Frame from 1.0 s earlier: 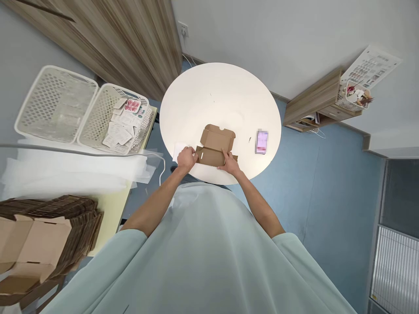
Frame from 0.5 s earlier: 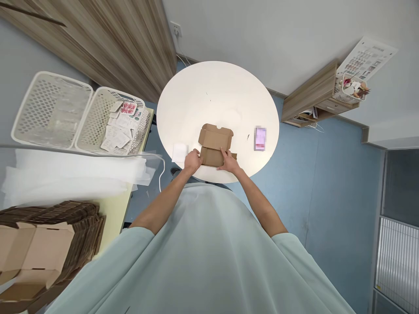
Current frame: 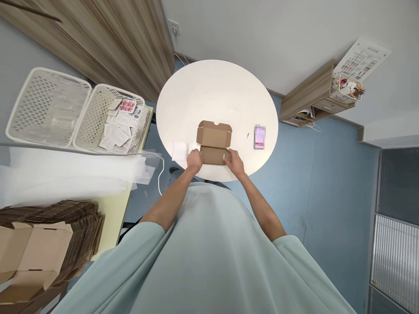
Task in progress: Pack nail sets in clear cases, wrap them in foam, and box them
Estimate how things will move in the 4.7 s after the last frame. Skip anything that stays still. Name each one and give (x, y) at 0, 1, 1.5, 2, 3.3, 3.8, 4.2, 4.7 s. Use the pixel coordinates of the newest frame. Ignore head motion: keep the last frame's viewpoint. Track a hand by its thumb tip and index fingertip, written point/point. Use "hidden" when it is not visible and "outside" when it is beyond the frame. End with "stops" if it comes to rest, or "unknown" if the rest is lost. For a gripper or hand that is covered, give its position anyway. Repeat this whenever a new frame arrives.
white foam-wrapped nail case: (179, 151) (179, 151) (179, 151) (179, 151) (171, 156) (203, 153) (217, 157) (214, 157)
left hand: (198, 156)/(199, 155) (201, 158)/(201, 158) (201, 159)/(201, 159) (197, 154)/(194, 155) (169, 159)/(161, 163) (201, 155)/(193, 156) (212, 157)/(209, 156) (209, 163)/(210, 160)
right hand: (225, 160)/(228, 149) (224, 158)/(224, 159) (228, 157)/(227, 159) (227, 155)/(229, 159) (175, 159)/(180, 155) (205, 155)/(210, 154) (220, 158)/(221, 157) (217, 159)/(216, 157)

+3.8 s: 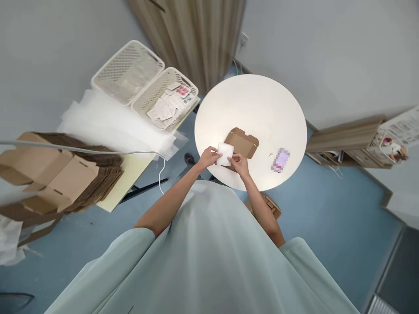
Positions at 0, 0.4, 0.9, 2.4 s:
white foam-wrapped nail case: (225, 154) (234, 162) (231, 161) hidden
left hand: (224, 155)/(216, 153) (230, 161)/(228, 158) (226, 165)/(227, 162) (224, 157)/(230, 145)
right hand: (227, 157)/(231, 158) (238, 165)/(239, 164) (234, 164)/(234, 162) (244, 164)/(246, 153)

